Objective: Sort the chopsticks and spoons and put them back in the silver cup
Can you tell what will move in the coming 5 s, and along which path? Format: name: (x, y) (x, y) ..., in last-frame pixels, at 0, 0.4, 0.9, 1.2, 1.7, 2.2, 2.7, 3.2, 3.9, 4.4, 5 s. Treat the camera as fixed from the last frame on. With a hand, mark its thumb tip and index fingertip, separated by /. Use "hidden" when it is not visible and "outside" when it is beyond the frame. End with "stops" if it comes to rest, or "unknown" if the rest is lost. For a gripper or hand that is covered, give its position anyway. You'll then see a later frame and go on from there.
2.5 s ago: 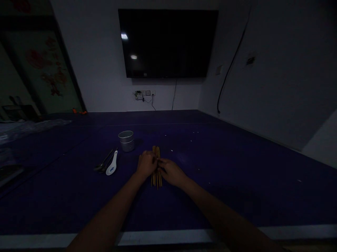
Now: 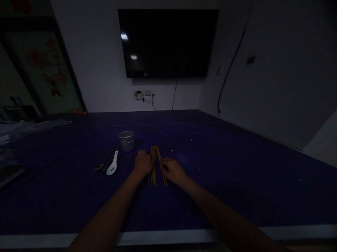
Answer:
left hand: (152, 159)/(150, 161) (153, 158)/(150, 160) (154, 157)/(150, 157) (154, 157)/(152, 157) (153, 158)/(151, 158) (153, 158)/(152, 156) (153, 158)/(151, 154) (153, 158)/(152, 153) stops

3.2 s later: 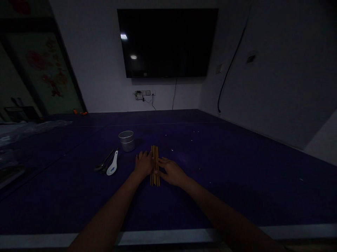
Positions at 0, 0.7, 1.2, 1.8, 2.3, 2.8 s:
left hand: (153, 158)/(152, 153) (155, 158)/(154, 154) (155, 158)/(155, 154) (155, 157)/(155, 154) (160, 164)/(158, 164) (161, 166)/(160, 166)
right hand: (154, 172)/(152, 162) (156, 172)/(152, 167) (156, 172)/(152, 167) (157, 169)/(156, 170) unknown

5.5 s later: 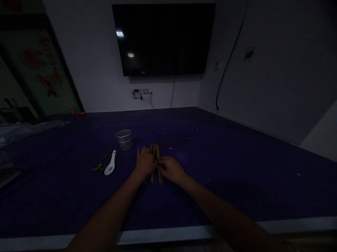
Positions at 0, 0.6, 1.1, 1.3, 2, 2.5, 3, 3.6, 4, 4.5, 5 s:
left hand: (156, 161)/(153, 156) (155, 160)/(153, 154) (152, 156)/(151, 155) (147, 150)/(146, 153) (150, 152)/(150, 159) (157, 156)/(156, 160) (158, 158)/(157, 161) (157, 160)/(156, 163) (151, 156)/(149, 154) (152, 158)/(154, 154) (151, 158)/(154, 153)
right hand: (158, 167)/(155, 167) (158, 167)/(156, 168) (157, 167)/(155, 168) (155, 169)/(152, 169) (158, 168)/(149, 162) (163, 162)/(155, 159) (164, 162)/(155, 160) (163, 164)/(155, 164) (162, 166)/(151, 165) (163, 167)/(149, 162) (163, 166)/(148, 161)

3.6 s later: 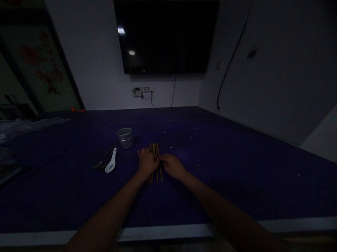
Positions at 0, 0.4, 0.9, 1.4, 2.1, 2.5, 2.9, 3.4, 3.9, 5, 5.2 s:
left hand: (158, 158)/(156, 161) (152, 154)/(149, 152) (152, 157)/(154, 153) (152, 156)/(155, 151) (152, 155)/(154, 152) stops
right hand: (164, 162)/(156, 162) (163, 165)/(152, 163) (163, 165)/(149, 160) (163, 165)/(149, 159) (162, 165)/(151, 160) stops

